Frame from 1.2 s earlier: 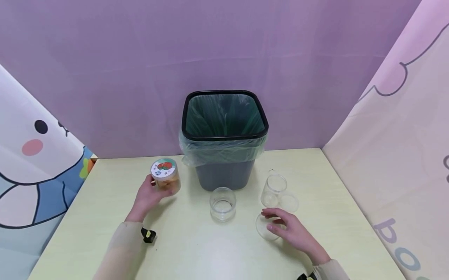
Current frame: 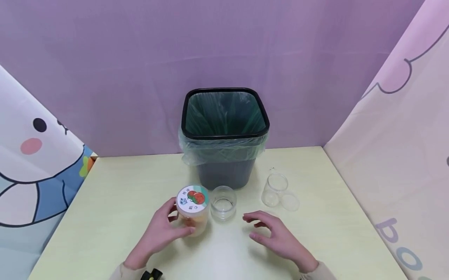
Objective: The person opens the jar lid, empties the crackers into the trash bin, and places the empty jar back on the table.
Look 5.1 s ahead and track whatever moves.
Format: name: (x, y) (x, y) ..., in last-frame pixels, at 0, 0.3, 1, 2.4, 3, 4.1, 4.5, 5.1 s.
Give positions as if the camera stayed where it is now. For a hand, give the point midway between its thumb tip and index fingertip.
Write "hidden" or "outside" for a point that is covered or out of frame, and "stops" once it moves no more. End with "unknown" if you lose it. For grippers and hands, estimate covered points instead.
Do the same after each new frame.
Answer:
tall clear cracker jar: (194, 217) (211, 224) (226, 221) (227, 214) (229, 227) (224, 214) (224, 227) (196, 194)
jar lid with tomato label: (192, 198) (215, 206) (240, 206) (242, 194) (244, 204) (240, 193) (250, 197) (266, 201)
bunch of round orange crackers: (194, 221) (210, 227) (222, 225) (224, 218) (226, 231) (221, 218) (222, 229) (192, 200)
left hand: (190, 214) (208, 222) (226, 224) (224, 222) (226, 237) (221, 222) (222, 234) (193, 205)
right hand: (246, 226) (237, 219) (238, 206) (244, 194) (246, 198) (240, 194) (249, 196) (265, 201)

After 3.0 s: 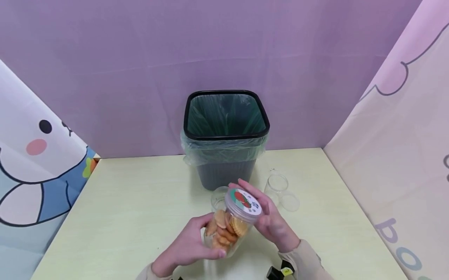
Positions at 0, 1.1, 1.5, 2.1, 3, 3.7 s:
tall clear cracker jar: (230, 226) (225, 213) (225, 225) (197, 193) (175, 113) (192, 112)
jar lid with tomato label: (245, 202) (241, 192) (250, 196) (266, 200) (266, 210) (263, 212)
bunch of round orange crackers: (227, 229) (222, 217) (223, 228) (194, 199) (170, 117) (191, 112)
left hand: (227, 236) (222, 221) (223, 232) (195, 205) (162, 121) (176, 101)
right hand: (247, 197) (241, 193) (250, 195) (265, 201) (265, 211) (263, 213)

